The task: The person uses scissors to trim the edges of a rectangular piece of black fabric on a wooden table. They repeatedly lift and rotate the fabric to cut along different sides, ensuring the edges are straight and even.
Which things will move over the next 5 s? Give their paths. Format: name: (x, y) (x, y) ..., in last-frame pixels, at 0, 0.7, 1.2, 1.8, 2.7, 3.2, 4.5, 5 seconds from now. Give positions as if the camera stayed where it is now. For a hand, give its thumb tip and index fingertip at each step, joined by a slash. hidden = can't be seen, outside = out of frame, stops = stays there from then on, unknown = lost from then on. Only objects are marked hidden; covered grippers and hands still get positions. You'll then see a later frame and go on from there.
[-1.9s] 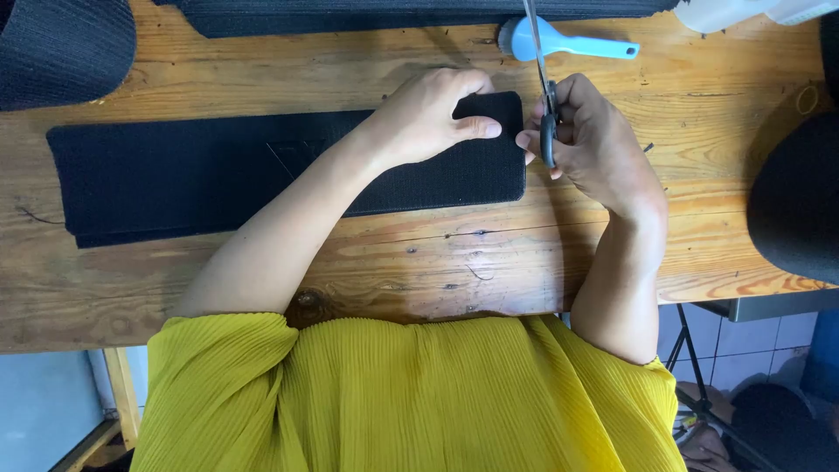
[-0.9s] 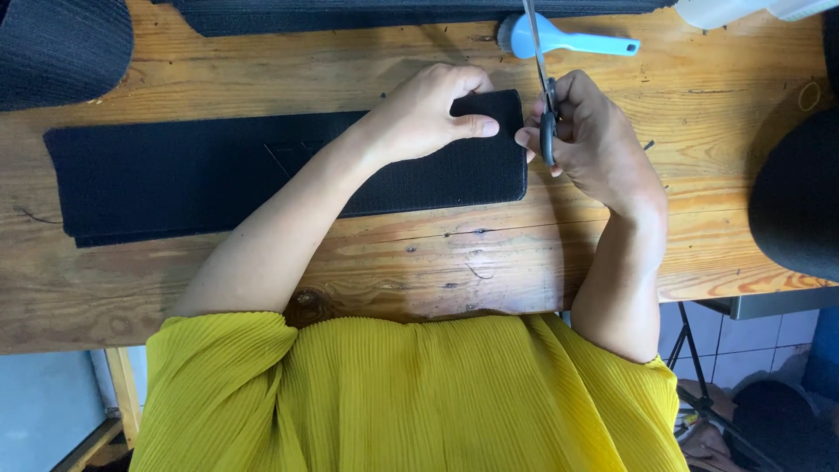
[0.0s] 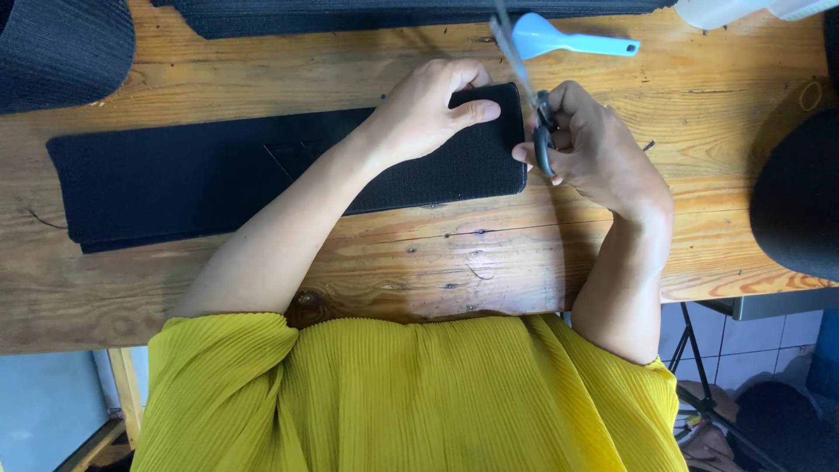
black-handled scissors: (531, 92) (549, 88) (619, 95) (465, 49) (422, 51) (468, 165) (413, 251) (413, 251)
black fabric strips with logo: (291, 167) (312, 173) (400, 181) (448, 167) (439, 164) (441, 141) (505, 114) (516, 107)
left hand: (499, 110)/(485, 108) (474, 129)/(467, 85) (276, 193)/(281, 158) (333, 138)/(350, 103) (315, 139)/(335, 113) (315, 128)/(316, 100) (275, 101)/(268, 59) (291, 114)/(284, 93)
right hand: (515, 153)/(543, 131) (538, 141)/(560, 118) (634, 139)/(639, 118) (504, 86)/(514, 38) (459, 69)/(462, 45) (501, 177)/(492, 140) (497, 84)/(511, 46) (524, 78)/(541, 49)

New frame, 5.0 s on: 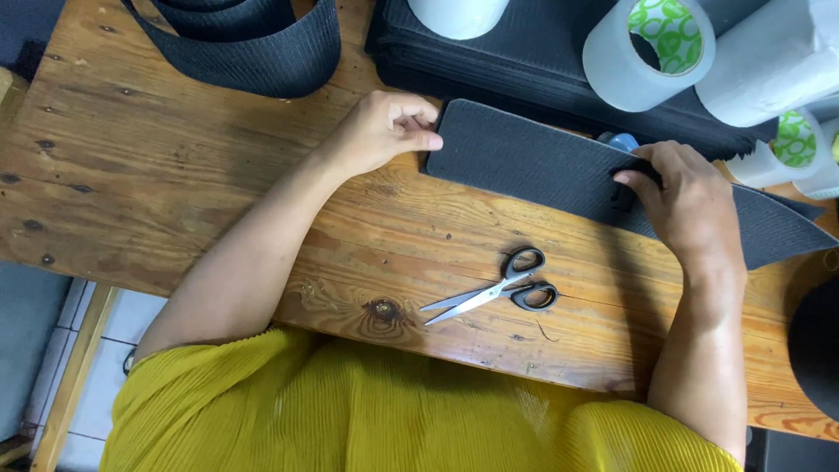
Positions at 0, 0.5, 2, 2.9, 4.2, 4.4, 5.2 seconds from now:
left hand: (440, 148)/(441, 132) (429, 168)/(436, 148) (436, 163)/(428, 149) (442, 165)/(431, 151) (436, 160)/(433, 155) (444, 156)/(435, 144) (421, 157)/(420, 148)
right hand: (620, 174)/(638, 157) (633, 170)/(652, 153) (616, 184)/(630, 162) (629, 182)/(644, 166) (612, 184)/(639, 184) (604, 181)/(629, 176) (650, 177)/(676, 178)

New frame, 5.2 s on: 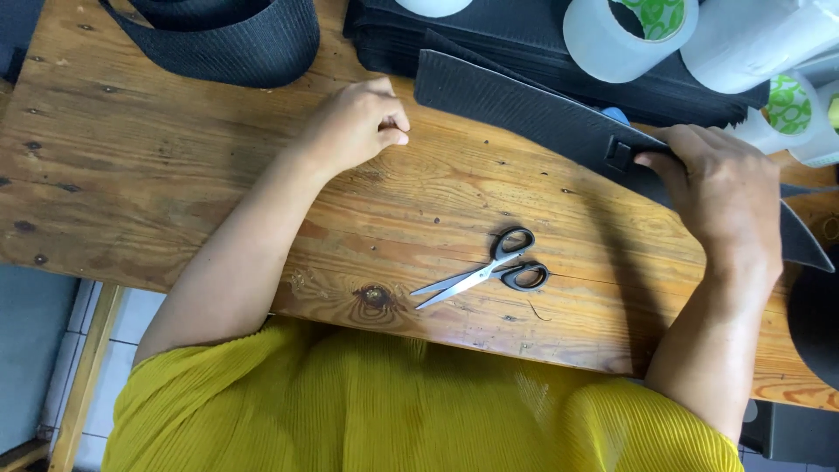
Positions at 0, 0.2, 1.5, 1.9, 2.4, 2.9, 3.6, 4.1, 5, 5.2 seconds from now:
black fabric strips with logo: (616, 153) (607, 159) (498, 130) (499, 134) (499, 131) (506, 134) (514, 134) (517, 138) (538, 145) (544, 155)
left hand: (406, 143)/(405, 135) (403, 147)/(401, 151) (336, 101)/(308, 74) (318, 106)/(304, 85) (322, 102)/(297, 83) (319, 94)/(283, 96) (324, 89)/(300, 99) (329, 93)/(307, 101) (345, 100)/(334, 101) (351, 102)/(342, 110)
right hand: (638, 153)/(664, 152) (625, 158)/(636, 138) (693, 159)/(715, 158) (697, 165)/(706, 155) (695, 163)/(706, 167) (703, 162)/(713, 170) (716, 169)/(718, 170) (726, 173)/(756, 161) (745, 176)/(771, 178) (754, 178)/(770, 165)

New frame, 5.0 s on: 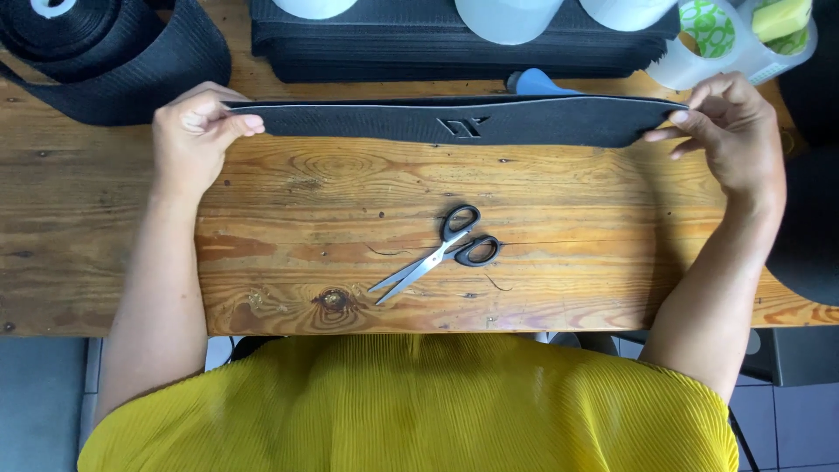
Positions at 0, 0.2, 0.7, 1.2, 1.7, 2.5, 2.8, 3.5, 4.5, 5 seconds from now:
black fabric strips with logo: (459, 123) (469, 132) (477, 131) (475, 121) (477, 119) (476, 117) (479, 127) (483, 119) (475, 114) (475, 115)
left hand: (264, 118)/(253, 122) (271, 119)/(263, 129) (277, 123)/(257, 124) (276, 120)/(256, 122) (277, 122)/(258, 117) (276, 116)/(258, 117) (281, 117)/(267, 118) (283, 112)/(259, 116) (275, 105)/(253, 116) (275, 104)/(253, 115)
right hand: (671, 111)/(694, 108) (683, 112)/(695, 96) (684, 112)/(700, 104) (685, 108)/(704, 104) (690, 106)/(706, 101) (689, 107)/(699, 96) (694, 105)/(708, 96) (702, 103)/(718, 89) (690, 100)/(701, 101) (693, 102)/(705, 101)

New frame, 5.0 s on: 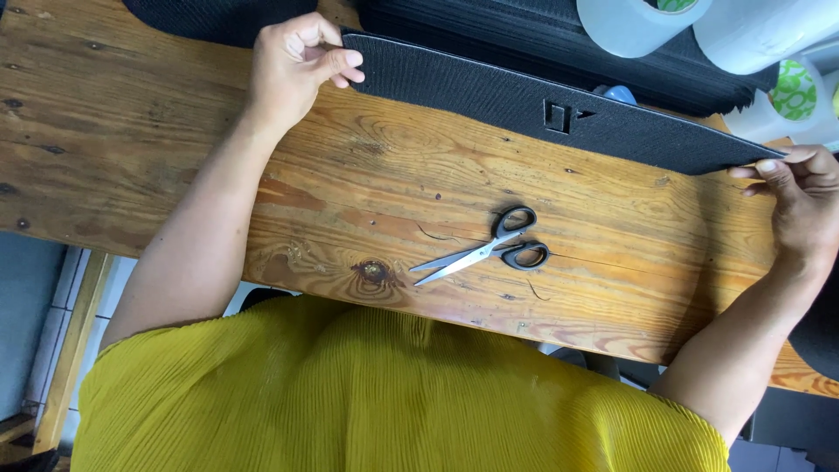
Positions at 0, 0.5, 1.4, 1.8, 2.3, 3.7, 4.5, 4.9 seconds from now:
black fabric strips with logo: (560, 117) (562, 118) (558, 116) (560, 117) (560, 111) (543, 117) (515, 157) (516, 145)
left hand: (364, 54)/(339, 60) (364, 59)/(341, 62) (363, 55)/(338, 59) (362, 52)/(342, 61) (362, 51)/(341, 58) (341, 39)/(313, 42) (347, 99)/(346, 66) (348, 85)/(345, 47)
right hand: (768, 156)/(779, 158) (769, 156)/(782, 159) (762, 153)/(777, 162) (761, 153)/(773, 157) (765, 151)/(777, 152) (748, 161)/(757, 170) (692, 184)/(694, 189) (696, 175)/(697, 177)

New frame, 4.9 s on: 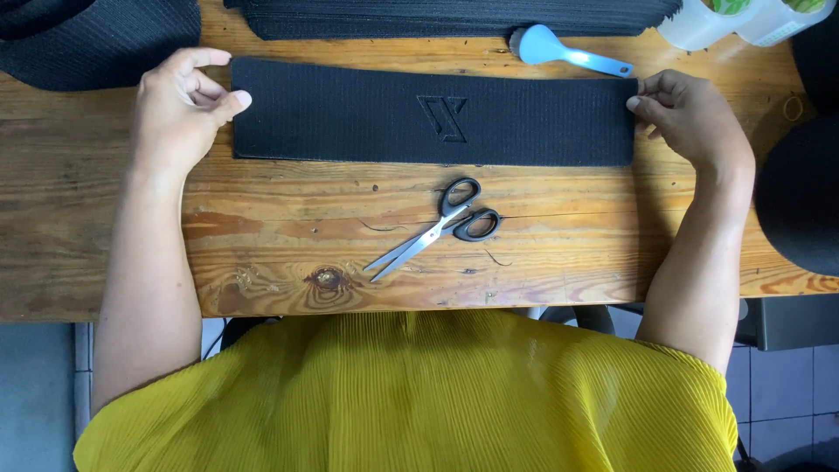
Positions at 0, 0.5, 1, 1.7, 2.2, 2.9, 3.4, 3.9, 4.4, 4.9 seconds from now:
left hand: (247, 100)/(231, 62) (247, 100)/(231, 60) (249, 100)/(234, 67) (343, 116)/(326, 55) (563, 183)/(606, 108) (584, 177)/(615, 109) (587, 176)/(617, 109) (586, 177)/(617, 110) (585, 174)/(618, 110) (585, 174)/(615, 101)
right hand: (633, 102)/(635, 104) (631, 106)/(633, 107) (628, 113)/(637, 96) (637, 115)/(635, 109) (636, 117)/(638, 107) (655, 103)/(646, 105) (658, 102)/(650, 105) (656, 101)/(648, 103) (649, 110)/(643, 103) (638, 108)/(628, 91)

